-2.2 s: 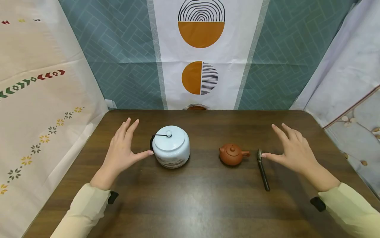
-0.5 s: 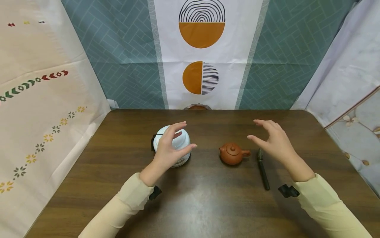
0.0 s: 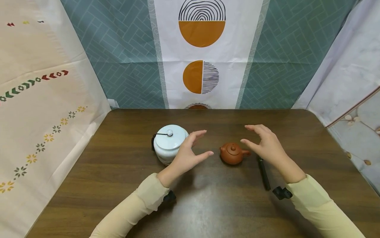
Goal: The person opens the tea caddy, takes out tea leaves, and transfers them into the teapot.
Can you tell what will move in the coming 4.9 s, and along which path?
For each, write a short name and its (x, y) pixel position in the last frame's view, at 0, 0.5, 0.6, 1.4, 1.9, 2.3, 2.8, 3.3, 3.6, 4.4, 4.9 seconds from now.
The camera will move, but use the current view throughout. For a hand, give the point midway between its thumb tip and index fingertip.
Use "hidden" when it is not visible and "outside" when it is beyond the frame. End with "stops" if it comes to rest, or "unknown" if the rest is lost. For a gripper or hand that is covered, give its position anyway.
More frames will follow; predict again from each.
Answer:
small brown clay teapot lid: (233, 149) (233, 149) (233, 149) (233, 149) (233, 148) (233, 148) (233, 149) (233, 149) (233, 147) (239, 139) (245, 139)
left hand: (207, 142) (216, 146) (217, 147) (221, 148) (224, 149) stops
right hand: (242, 135) (237, 141) (236, 142) (231, 148) (231, 148) (231, 148) (232, 149) (231, 149) (232, 148) (238, 139) (245, 138)

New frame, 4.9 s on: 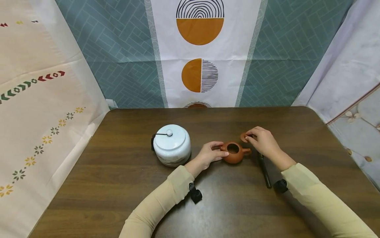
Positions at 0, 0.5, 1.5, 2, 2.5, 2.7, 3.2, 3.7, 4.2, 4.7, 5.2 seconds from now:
left hand: (224, 148) (225, 149) (225, 148) (221, 147) (214, 151) (210, 153) (190, 137) (172, 127) (167, 126) (168, 131) (171, 132)
right hand: (245, 137) (250, 138) (251, 138) (249, 137) (244, 131) (240, 129) (225, 127) (204, 128) (187, 133) (178, 140) (177, 139)

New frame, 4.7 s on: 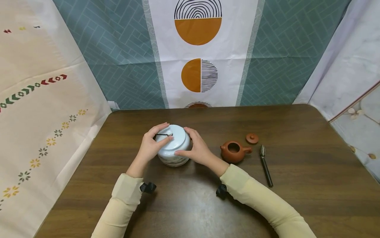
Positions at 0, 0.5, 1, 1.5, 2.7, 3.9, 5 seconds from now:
pale blue caddy lid with tassel: (171, 136) (171, 136) (172, 137) (171, 136) (170, 134) (168, 134) (154, 151)
left hand: (169, 131) (171, 132) (171, 131) (172, 132) (170, 130) (167, 131) (152, 148)

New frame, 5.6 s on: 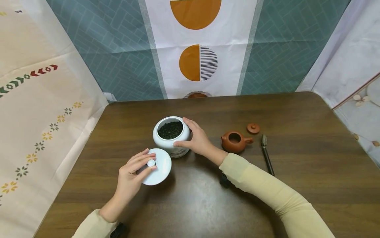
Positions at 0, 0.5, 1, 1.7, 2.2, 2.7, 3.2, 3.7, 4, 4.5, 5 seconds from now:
pale blue caddy lid with tassel: (154, 167) (166, 176) (176, 183) (180, 186) stops
left hand: (154, 165) (166, 174) (177, 182) (181, 185) (182, 185) (179, 179) (169, 162) (160, 144) (159, 139) (156, 133) (158, 134)
right hand: (177, 131) (176, 131) (177, 131) (177, 131) (176, 131) (178, 128) (194, 129) (214, 133) (232, 138) (251, 145) (262, 155)

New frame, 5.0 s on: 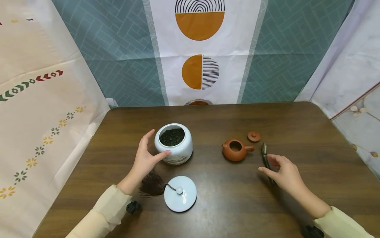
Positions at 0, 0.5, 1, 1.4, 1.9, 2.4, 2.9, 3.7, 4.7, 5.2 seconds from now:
dark-handled metal tea scoop: (268, 165) (268, 164) (267, 163) (267, 161) (269, 161) (272, 156) (275, 154) (283, 143) (269, 128) (257, 124)
right hand: (262, 163) (264, 171) (270, 172) (274, 171) (278, 169) (280, 163) (282, 157) (289, 146) (278, 129) (266, 124)

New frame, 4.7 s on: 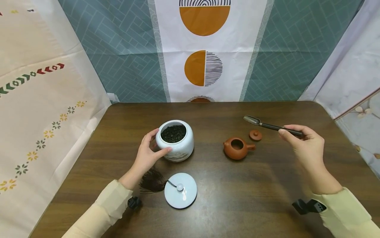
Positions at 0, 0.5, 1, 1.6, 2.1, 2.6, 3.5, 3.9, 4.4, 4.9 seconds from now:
dark-handled metal tea scoop: (273, 127) (260, 122) (241, 117) (215, 114) (197, 119) (187, 120) (179, 118) stops
right hand: (281, 128) (269, 122) (251, 115) (223, 110) (202, 109) (191, 110) (176, 117) (175, 118) stops

